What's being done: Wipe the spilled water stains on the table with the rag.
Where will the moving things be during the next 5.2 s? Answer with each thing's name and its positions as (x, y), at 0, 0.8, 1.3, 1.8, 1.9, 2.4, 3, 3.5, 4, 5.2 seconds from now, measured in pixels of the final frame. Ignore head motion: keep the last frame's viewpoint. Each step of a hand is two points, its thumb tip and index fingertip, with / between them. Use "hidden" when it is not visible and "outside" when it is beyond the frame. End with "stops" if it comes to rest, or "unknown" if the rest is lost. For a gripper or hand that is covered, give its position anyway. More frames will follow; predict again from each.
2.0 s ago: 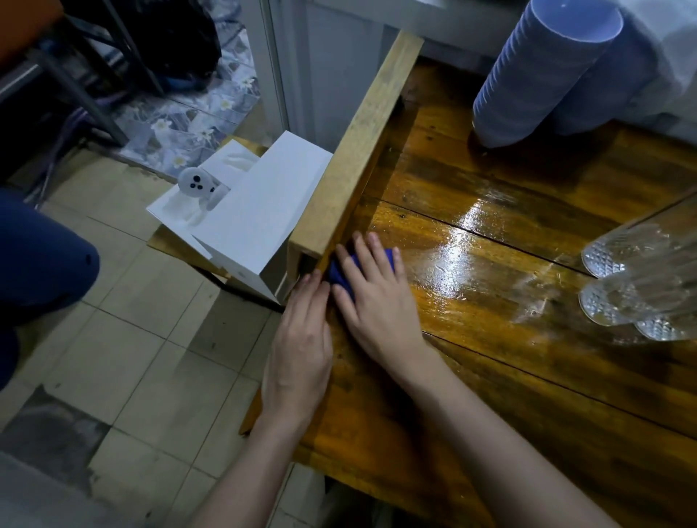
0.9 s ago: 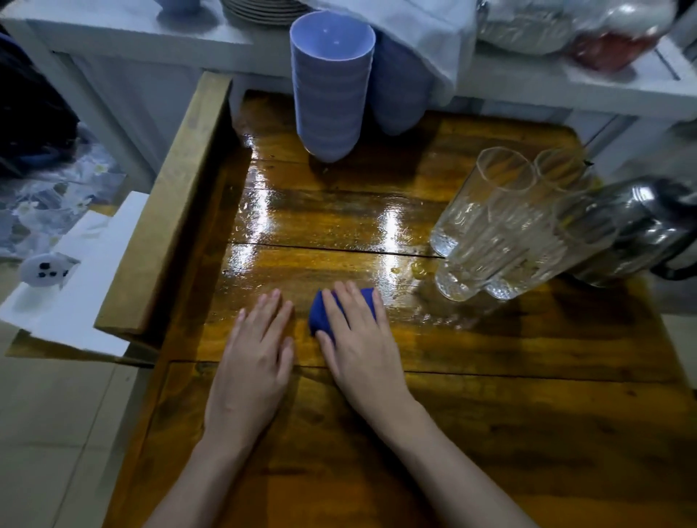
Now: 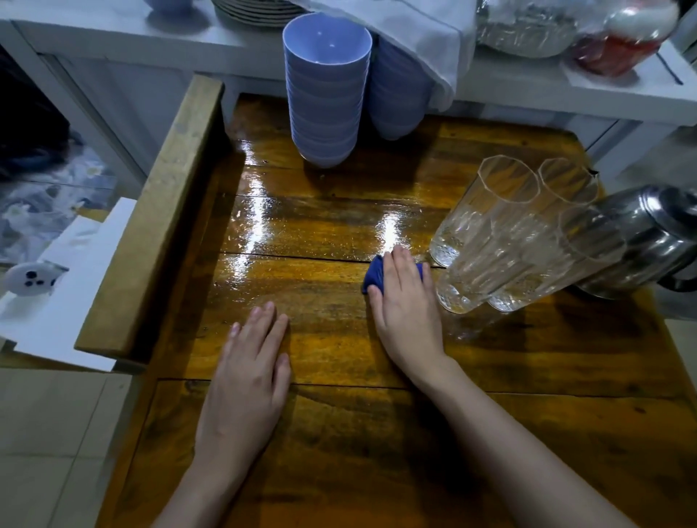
blue rag: (393, 278) (299, 353) (272, 275) (248, 398) (314, 363) (230, 369) (355, 376) (343, 491) (485, 373) (560, 317)
left hand: (284, 355)/(282, 312) (212, 384)/(209, 342) (184, 431)/(172, 383) (182, 432)/(165, 386) (182, 430)/(166, 385) (165, 431)/(152, 384) (183, 431)/(172, 386) (243, 424)/(236, 378) (345, 379)/(329, 335) (468, 390)/(448, 350)
right hand: (375, 281)/(390, 251) (285, 381)/(283, 333) (245, 289)/(262, 254) (242, 426)/(238, 370) (299, 391)/(297, 339) (207, 404)/(217, 350) (320, 395)/(335, 344) outside/(323, 460) (448, 381)/(460, 342) (545, 329)/(545, 295)

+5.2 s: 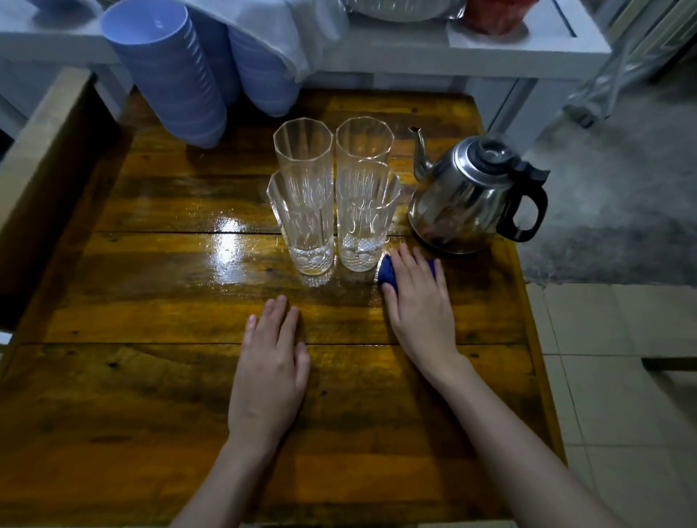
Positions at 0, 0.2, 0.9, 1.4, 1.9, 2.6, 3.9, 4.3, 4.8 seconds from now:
blue rag: (406, 273) (408, 287) (400, 262) (403, 263) (403, 303) (344, 301) (253, 218) (239, 244) (230, 328)
left hand: (301, 342)/(292, 308) (301, 342)/(293, 308) (301, 341)/(292, 308) (301, 344)/(294, 310) (299, 343)/(292, 309) (187, 308)/(186, 273) (180, 301)/(181, 266) (179, 299)/(179, 266) (172, 295)/(179, 265)
right hand: (388, 284)/(398, 253) (404, 320)/(411, 281) (394, 284)/(398, 250) (403, 291)/(399, 255) (397, 335)/(394, 295) (332, 333)/(334, 292) (229, 232)/(254, 201) (223, 267)/(232, 232) (218, 364)/(220, 319)

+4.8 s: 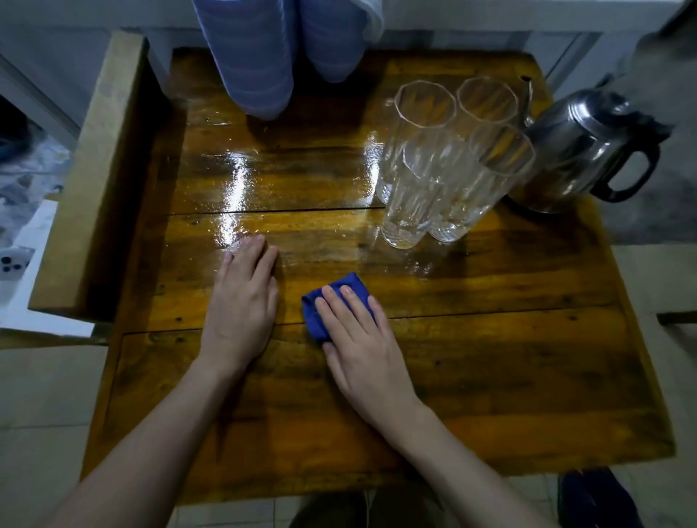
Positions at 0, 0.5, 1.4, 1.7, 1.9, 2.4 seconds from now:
blue rag: (337, 306) (499, 289) (513, 350) (519, 287) (486, 319) (602, 347)
left hand: (271, 276)/(269, 246) (314, 307)/(302, 274) (374, 339)/(359, 300) (416, 348)/(418, 308) (448, 340)/(433, 306) (454, 341)/(436, 303)
right hand: (330, 342)/(325, 297) (485, 316)/(488, 275) (522, 378)/(511, 332) (505, 314)/(509, 275) (480, 348)/(478, 306) (591, 373)/(592, 331)

